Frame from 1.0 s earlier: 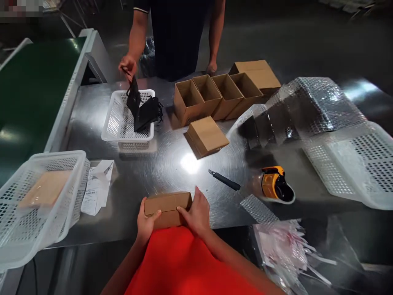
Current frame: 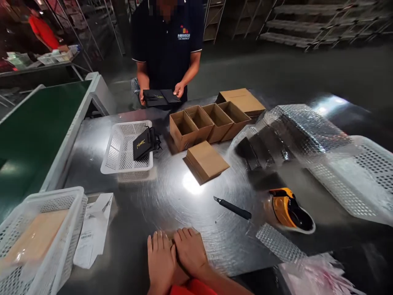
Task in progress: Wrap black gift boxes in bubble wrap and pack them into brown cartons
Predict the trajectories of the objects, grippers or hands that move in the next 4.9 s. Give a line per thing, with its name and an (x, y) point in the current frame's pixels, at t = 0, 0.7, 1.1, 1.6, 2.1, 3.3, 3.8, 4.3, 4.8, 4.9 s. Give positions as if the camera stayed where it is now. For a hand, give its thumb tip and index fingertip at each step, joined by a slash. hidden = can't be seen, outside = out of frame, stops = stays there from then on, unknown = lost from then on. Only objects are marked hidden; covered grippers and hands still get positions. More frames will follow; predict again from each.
small brown carton: (178, 266) (177, 251) (176, 254) (177, 256) (180, 255) (182, 237) (180, 234) (169, 240) (164, 252) (163, 253)
yellow tape dispenser: (290, 211) (290, 211) (290, 211) (290, 211) (290, 211) (182, 265) (183, 261) (183, 267) (191, 261) (192, 261)
left hand: (169, 241)/(168, 236) (169, 238)/(168, 241) (177, 264)/(173, 236) (179, 271)/(172, 237) (172, 267)/(169, 238) (180, 269)/(176, 242) (169, 244)/(174, 231) (162, 263)/(156, 242) (149, 260)/(155, 259) (154, 259)/(161, 265)
right hand: (177, 239)/(177, 241) (177, 246)/(175, 238) (176, 253)/(176, 235) (185, 244)/(182, 231) (218, 224)/(217, 214) (194, 252)/(205, 261) (197, 254)/(204, 260) (196, 256)/(209, 264) stops

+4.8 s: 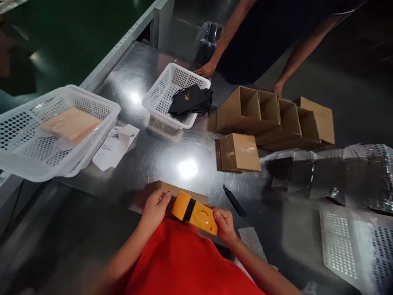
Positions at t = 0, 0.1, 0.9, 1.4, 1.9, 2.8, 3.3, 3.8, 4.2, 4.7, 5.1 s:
small brown carton: (175, 195) (175, 195) (164, 193) (164, 193) (164, 193) hidden hidden (190, 197) (185, 201) (196, 204) (201, 204)
yellow tape dispenser: (195, 213) (196, 213) (188, 221) (180, 207) (178, 206) (178, 207) (180, 207) (183, 207) (214, 219) (217, 219) (220, 219)
left hand: (169, 193)/(170, 195) (175, 194)/(177, 201) (147, 191)/(146, 198) (139, 183)/(138, 189) (144, 184)/(144, 190) unknown
right hand: (215, 211)/(215, 223) (214, 211)/(215, 224) (202, 213)/(215, 227) (190, 202)/(203, 217) (187, 200)/(200, 215) (187, 200)/(197, 214) (189, 199)/(189, 200) (186, 204)/(189, 209) (222, 217)/(236, 230) (222, 216)/(229, 227) (224, 216)/(229, 227)

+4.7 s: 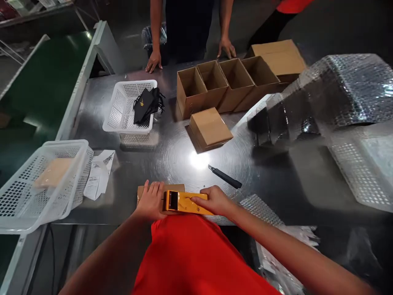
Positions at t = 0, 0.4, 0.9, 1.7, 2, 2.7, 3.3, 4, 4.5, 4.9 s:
small brown carton: (162, 197) (165, 195) (169, 192) (174, 189) (177, 191) (180, 216) (188, 237) (186, 244) (179, 245) (192, 259)
yellow tape dispenser: (187, 202) (189, 202) (190, 205) (220, 201) (201, 197) (206, 249) outside (194, 252) (209, 278) outside
left hand: (169, 215)/(164, 184) (170, 211)/(164, 184) (156, 185)/(157, 190) (158, 184)/(156, 190) (170, 192)/(163, 180) (170, 230)/(188, 208) (164, 236)/(186, 215) (165, 238)/(191, 224) (168, 234)/(192, 232) (167, 226)/(188, 218)
right hand: (191, 198)/(204, 205) (192, 197)/(205, 205) (194, 202)/(205, 208) (224, 198)/(234, 204) (197, 192)/(207, 195) (208, 248)/(213, 256) outside (194, 247)/(197, 249) (194, 253)/(194, 247) outside

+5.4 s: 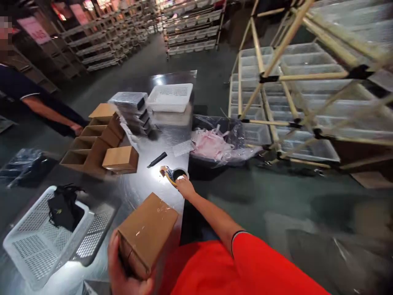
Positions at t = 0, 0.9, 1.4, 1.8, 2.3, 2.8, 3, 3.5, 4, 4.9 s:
small brown carton: (146, 235) (144, 227) (137, 237) (143, 231) (150, 240) (154, 236) (147, 238) (148, 244) (148, 244) (150, 240)
yellow tape dispenser: (173, 175) (169, 172) (169, 172) (169, 172) (171, 173) (185, 211) (185, 241) (181, 264) (181, 255) (182, 251)
left hand: (151, 255)/(116, 234) (150, 250)/(114, 234) (144, 256)/(102, 245) (147, 246)/(108, 234) (166, 218)/(154, 204) (142, 210)/(149, 209) (158, 219)/(163, 226) (138, 239)/(141, 240) (130, 227)/(129, 232) (154, 253)/(137, 232)
right hand: (176, 184)/(175, 183) (153, 195)/(158, 197) (145, 204)/(149, 207) (144, 198)/(144, 208) (170, 185)/(172, 180) (197, 215)/(197, 218) (198, 244)/(203, 245) (193, 264)/(205, 266) (188, 255)/(202, 260) (190, 254)/(202, 255)

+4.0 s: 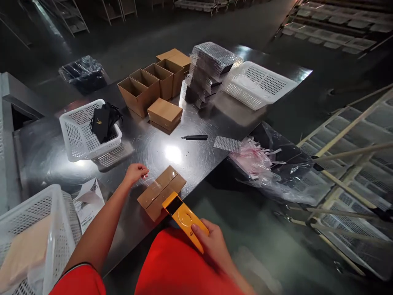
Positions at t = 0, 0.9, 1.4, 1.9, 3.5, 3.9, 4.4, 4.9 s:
small brown carton: (161, 193) (166, 191) (160, 170) (153, 166) (155, 161) (157, 155) (163, 171) (158, 168)
yellow tape dispenser: (185, 220) (183, 217) (166, 180) (170, 190) (176, 183) (196, 186) (200, 191) (181, 183)
left hand: (149, 170)/(147, 173) (157, 201)/(152, 177) (153, 179)/(141, 154) (146, 169)/(141, 151) (139, 148)/(138, 140) (165, 177)/(151, 156) (154, 176)/(141, 161) (146, 172)/(138, 156)
right hand: (191, 224)/(196, 235) (188, 224)/(193, 232) (168, 182)/(174, 191) (174, 190)/(179, 200) (181, 183)/(184, 190) (197, 188)/(205, 198) (200, 194)/(208, 203) (185, 186)/(189, 193)

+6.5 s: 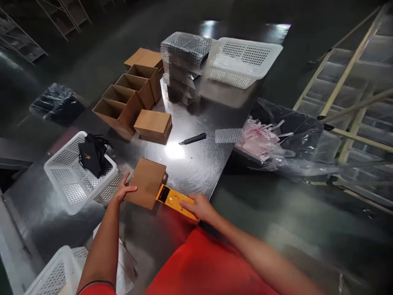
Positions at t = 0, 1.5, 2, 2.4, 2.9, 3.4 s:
small brown carton: (146, 184) (150, 183) (167, 199) (191, 201) (191, 206) (160, 204)
yellow tape dispenser: hidden hidden (199, 212) (223, 209) (257, 199) (226, 138)
left hand: (138, 188)/(129, 174) (151, 168)/(139, 163) (166, 185)/(153, 179) (195, 188)/(180, 179) (207, 221)/(208, 195) (166, 189)/(146, 189)

